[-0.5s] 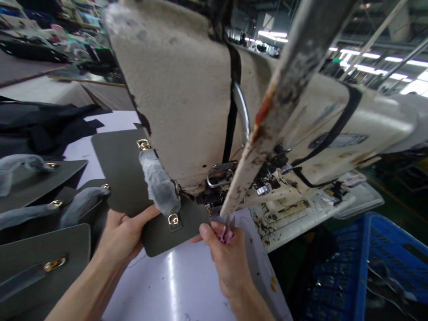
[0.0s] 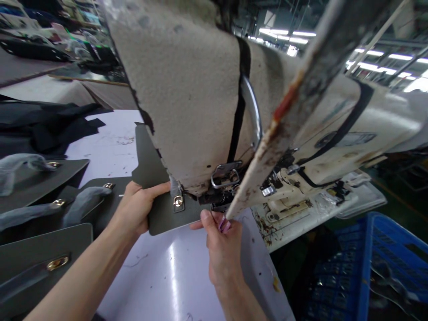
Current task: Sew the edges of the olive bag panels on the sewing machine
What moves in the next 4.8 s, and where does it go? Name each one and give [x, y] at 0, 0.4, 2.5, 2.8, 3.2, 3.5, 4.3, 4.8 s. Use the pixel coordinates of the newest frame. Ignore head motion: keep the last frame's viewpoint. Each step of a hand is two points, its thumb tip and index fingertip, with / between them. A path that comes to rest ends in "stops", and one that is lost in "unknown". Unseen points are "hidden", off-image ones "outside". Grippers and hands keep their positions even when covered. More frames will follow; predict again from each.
olive bag panel with wrapped handle: [163, 189] [160, 184] [115, 242] [115, 256] [130, 255] [158, 235] [145, 253] [145, 253]
olive bag panel with wrapped handle: [146, 203] [146, 203] [146, 203] [146, 203] [146, 203] [146, 203] [159, 188] [166, 180]
pink thread snips: [225, 224] [223, 224] [228, 217] [223, 232] [231, 220] [229, 219] [179, 224] [179, 214]
right hand: [205, 208]/[192, 227] [205, 207]/[192, 227] [208, 209]/[220, 228] [207, 222]/[218, 245] [210, 211]/[224, 230] [213, 210]/[227, 233] [182, 207]/[168, 211] [188, 203]/[168, 205]

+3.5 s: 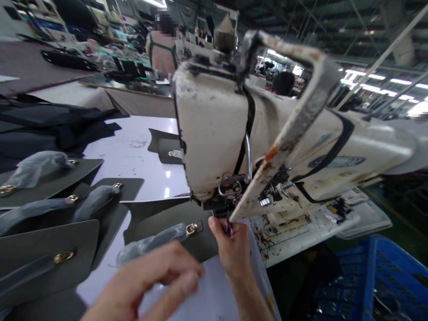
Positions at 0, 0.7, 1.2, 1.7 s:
olive bag panel with wrapped handle: [160, 237] [149, 253] stops
olive bag panel with wrapped handle: [155, 208] [167, 193] [174, 185] [176, 165]
pink thread snips: [229, 228] [182, 228] [182, 218] [170, 229]
left hand: [188, 273]/[194, 276] [179, 203]/[183, 196] [158, 195]/[162, 192] [155, 161]/[160, 165]
right hand: [214, 218]/[226, 241] [187, 211]/[173, 215] [191, 209]/[174, 209] [179, 212]/[160, 220]

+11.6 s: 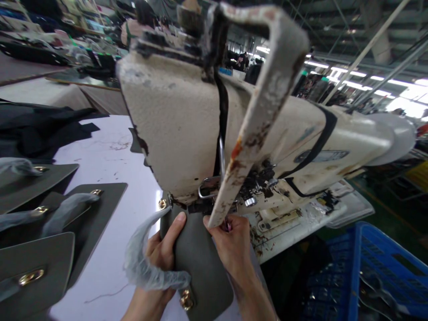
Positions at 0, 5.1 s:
olive bag panel with wrapped handle: [194, 260] [183, 247]
left hand: [185, 217]/[185, 222] [189, 210]/[185, 208]
right hand: [208, 218]/[216, 237] [196, 223]/[199, 234]

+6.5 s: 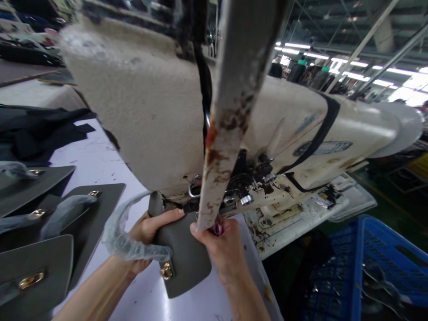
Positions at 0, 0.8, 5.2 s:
olive bag panel with wrapped handle: [182, 245] [178, 232] [127, 201]
pink thread snips: [217, 228] [231, 217] [206, 238]
left hand: [188, 210]/[184, 206] [192, 213]/[182, 212] [153, 198]/[150, 193]
right hand: [192, 226]/[201, 240] [210, 220]/[214, 234] [193, 218]/[195, 244]

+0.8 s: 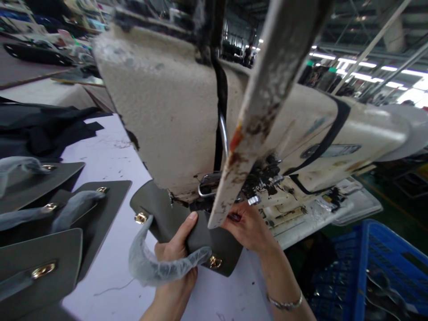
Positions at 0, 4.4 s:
olive bag panel with wrapped handle: [182, 230] [134, 198]
pink thread snips: [235, 217] [209, 236]
left hand: [195, 212]/[186, 211] [158, 195]/[155, 191]
right hand: [213, 218]/[218, 233] [196, 216]/[198, 242]

